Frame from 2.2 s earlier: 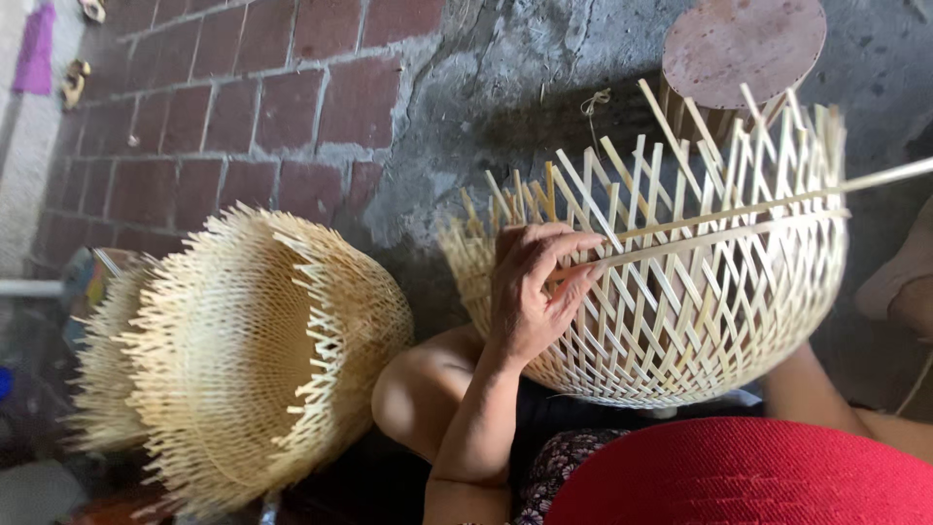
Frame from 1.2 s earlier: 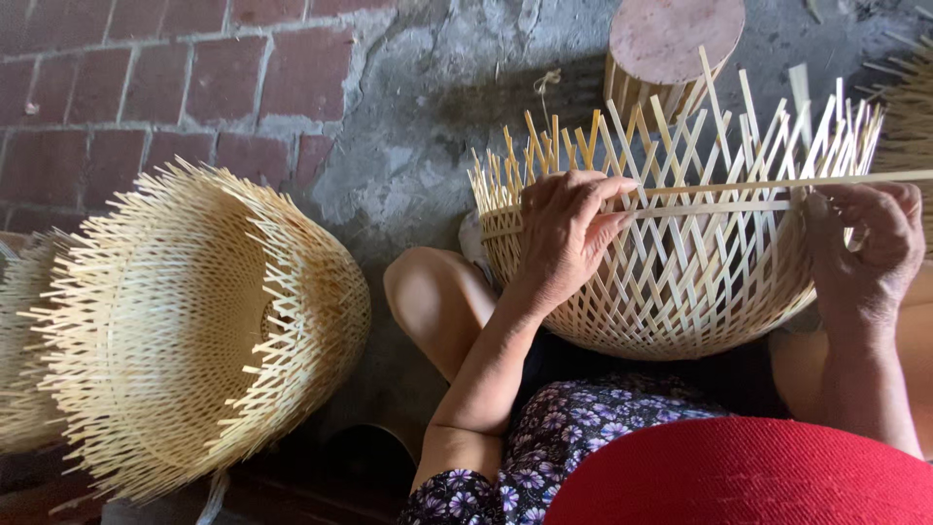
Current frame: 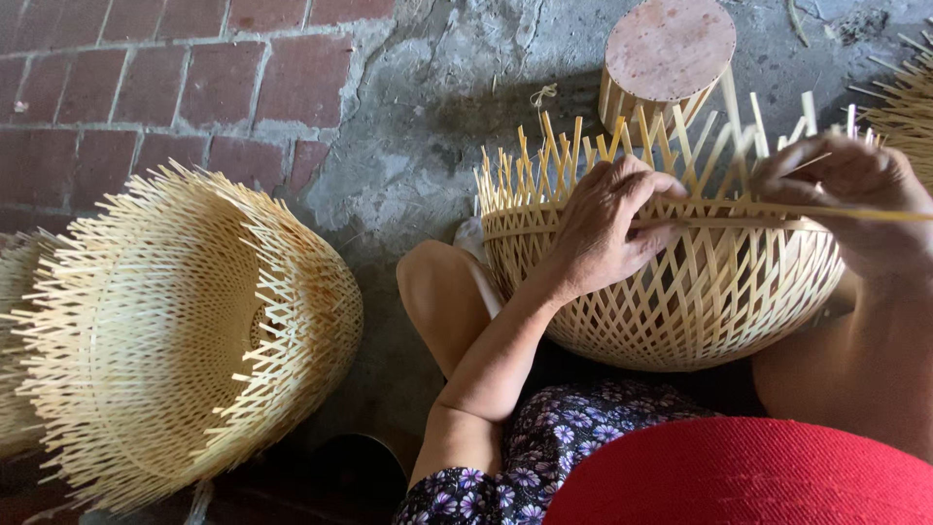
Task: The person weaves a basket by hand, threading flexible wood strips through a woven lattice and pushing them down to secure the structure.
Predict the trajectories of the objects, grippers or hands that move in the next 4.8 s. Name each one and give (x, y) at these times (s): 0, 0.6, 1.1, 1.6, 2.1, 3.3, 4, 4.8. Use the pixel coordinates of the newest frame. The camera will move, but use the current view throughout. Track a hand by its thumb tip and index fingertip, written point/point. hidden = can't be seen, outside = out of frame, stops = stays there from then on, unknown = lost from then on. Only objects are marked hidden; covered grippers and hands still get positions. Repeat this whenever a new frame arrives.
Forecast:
long thin bamboo strip: (802, 210) (807, 228) (806, 211) (786, 209) (778, 203) (748, 203) stops
left hand: (680, 231)/(676, 193) (697, 237)/(679, 195) (699, 231)/(678, 191) (685, 203)/(675, 190) (677, 198)/(672, 170) (625, 178)/(618, 161) (643, 188)/(634, 161) (675, 167)/(668, 130)
right hand: (758, 190)/(751, 181) (714, 216)/(737, 183) (715, 192)/(725, 191) (724, 203)/(735, 194) (769, 196)/(777, 194) (762, 205)/(776, 212) (764, 200)/(777, 210) (758, 201)/(769, 212)

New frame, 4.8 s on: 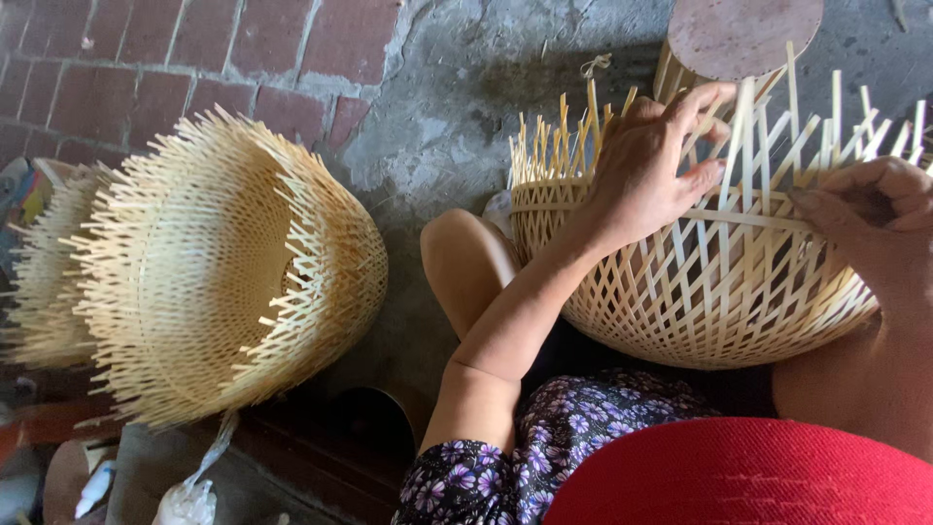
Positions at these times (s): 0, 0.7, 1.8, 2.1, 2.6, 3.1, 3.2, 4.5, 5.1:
woven bamboo basket: (710, 248) (729, 248) (732, 248) (717, 242) (712, 240) (701, 234) (699, 235) (693, 232) (688, 235)
long thin bamboo strip: (802, 198) (808, 199) (899, 209) (877, 192) (854, 175) (836, 178) (832, 184) (828, 204) (829, 131)
left hand: (720, 151)/(717, 110) (752, 168)/(747, 147) (750, 235)/(767, 164) (708, 215)/(715, 149) (696, 217)/(697, 170) (695, 219)/(699, 171) (696, 217)/(699, 171) (709, 199)/(689, 172) (696, 184)/(695, 166)
right hand: (811, 196)/(822, 209) (814, 199)/(824, 201) (894, 246)/(902, 253) (823, 231)/(830, 220) (794, 195)/(805, 166) (777, 160)/(778, 169) (789, 157)/(785, 162) (721, 166)/(723, 164) (705, 189)/(736, 173)

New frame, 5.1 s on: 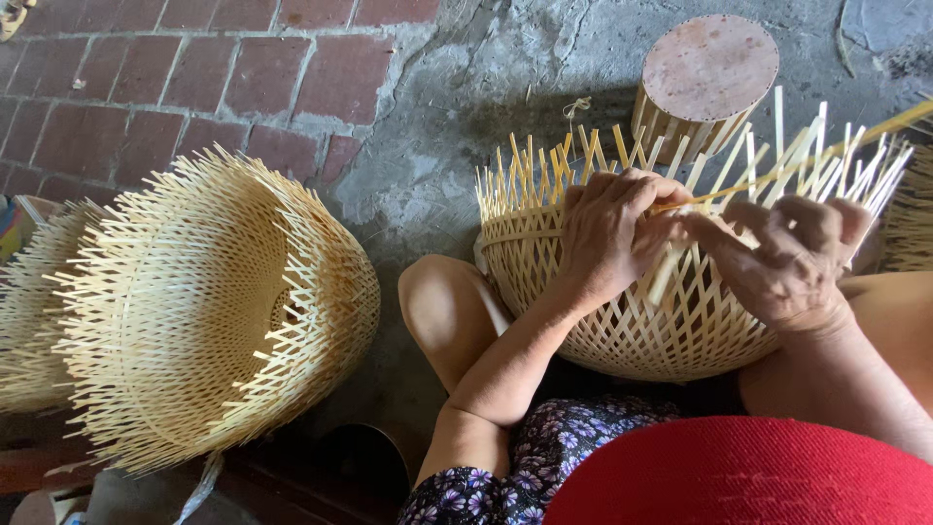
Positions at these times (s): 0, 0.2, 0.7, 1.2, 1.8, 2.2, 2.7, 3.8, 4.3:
woven bamboo basket: (674, 262) (671, 264) (696, 262) (705, 259) (681, 265) (688, 261) (693, 259) (697, 258) (703, 252)
long thin bamboo strip: (795, 166) (754, 206) (757, 208) (753, 210) (732, 207) (752, 206) (764, 205) (766, 201) (768, 197)
left hand: (678, 215)/(676, 198) (669, 209)/(668, 194) (690, 187)/(666, 167) (732, 340)/(711, 235) (647, 215)/(631, 194) (653, 233)/(633, 184) (662, 187)/(657, 158) (713, 172)/(710, 147) (697, 233)/(685, 169)
right hand: (687, 219)/(714, 204) (735, 197)/(752, 179) (759, 206)/(760, 201) (747, 207)/(748, 194) (737, 214)/(738, 205) (735, 248)/(741, 205) (745, 235)/(749, 201) (728, 240)/(728, 195) (729, 240)/(730, 198)

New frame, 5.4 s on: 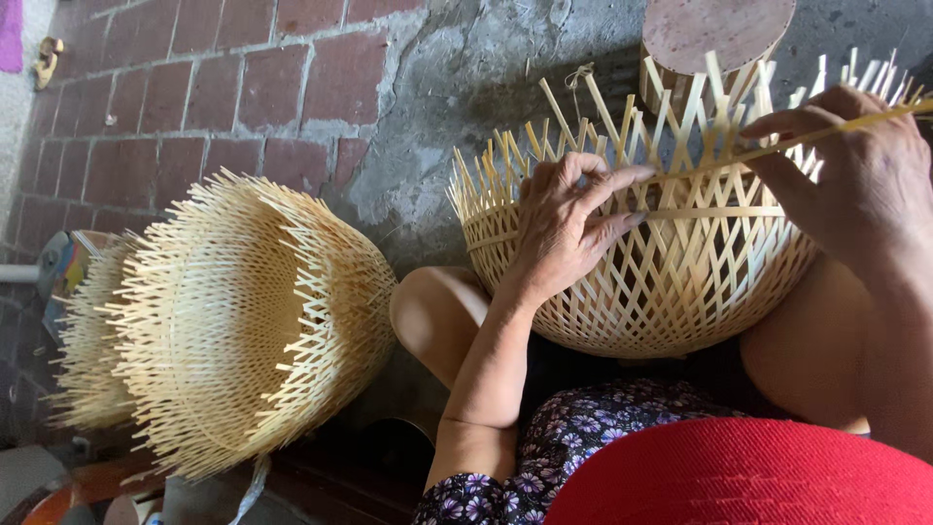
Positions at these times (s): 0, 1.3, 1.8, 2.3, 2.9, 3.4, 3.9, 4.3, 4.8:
long thin bamboo strip: (787, 144) (817, 138) (820, 163) (809, 187) (813, 212) (775, 127) (791, 117) (752, 168) (733, 162)
left hand: (639, 219)/(644, 172) (643, 222)/(656, 173) (650, 221)/(649, 182) (659, 222)/(652, 179) (659, 222)/(652, 180) (660, 179)/(648, 172) (648, 194)/(646, 179) (657, 172)/(646, 171) (630, 155)/(621, 145)
right hand: (753, 165)/(760, 148) (764, 148)/(763, 154) (717, 176)/(723, 164) (703, 181)/(700, 151) (674, 190)/(681, 162) (693, 169)/(704, 154) (764, 156)/(784, 147) (746, 165)/(762, 170) (738, 153)/(761, 164)

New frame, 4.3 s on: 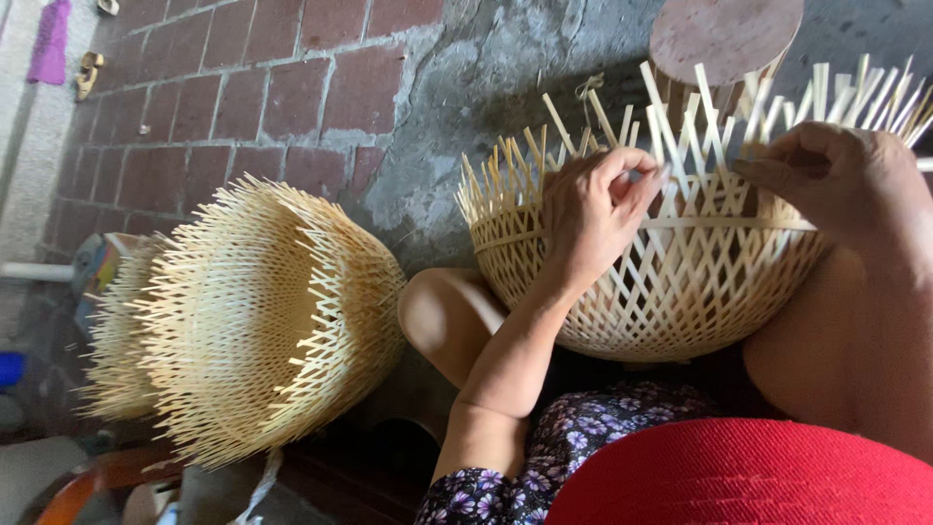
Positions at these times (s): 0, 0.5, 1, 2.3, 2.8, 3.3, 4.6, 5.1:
woven bamboo basket: (674, 238) (679, 228) (683, 228) (682, 236) (685, 234) (679, 227) (634, 237) (635, 233)
long thin bamboo strip: (758, 169) (741, 165) (742, 165) (738, 170) (737, 168) (729, 167) (708, 162) (701, 160)
left hand: (661, 173)/(650, 172) (634, 156)/(626, 147) (636, 156)/(622, 135) (697, 140)/(679, 105) (719, 135)/(702, 91) (669, 225)/(630, 160) (568, 235)/(528, 179) (529, 242)/(483, 199)
right hand: (751, 166)/(768, 172) (744, 155)/(769, 166) (753, 150)/(767, 169) (744, 170)/(764, 177) (744, 166)/(761, 168) (746, 162)/(766, 171) (770, 182)/(780, 154) (798, 184)/(812, 137)

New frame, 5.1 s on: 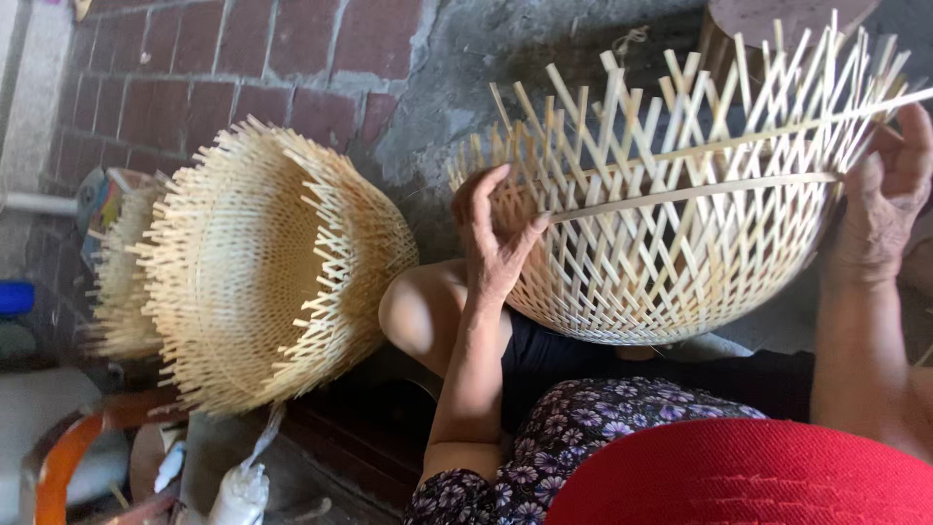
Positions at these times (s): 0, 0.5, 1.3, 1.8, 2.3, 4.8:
woven bamboo basket: (668, 216) (669, 216) (660, 217) (715, 167) (809, 81) (875, 52)
long thin bamboo strip: (758, 137) (824, 126) (746, 159) hidden hidden hidden
left hand: (549, 218)/(502, 167) (545, 222)/(489, 169) (452, 204)/(470, 184) (468, 165)/(505, 152) (544, 97)/(590, 84) outside
right hand: (868, 171)/(893, 115) (867, 151)/(838, 127) (778, 133)/(826, 90) outside outside outside

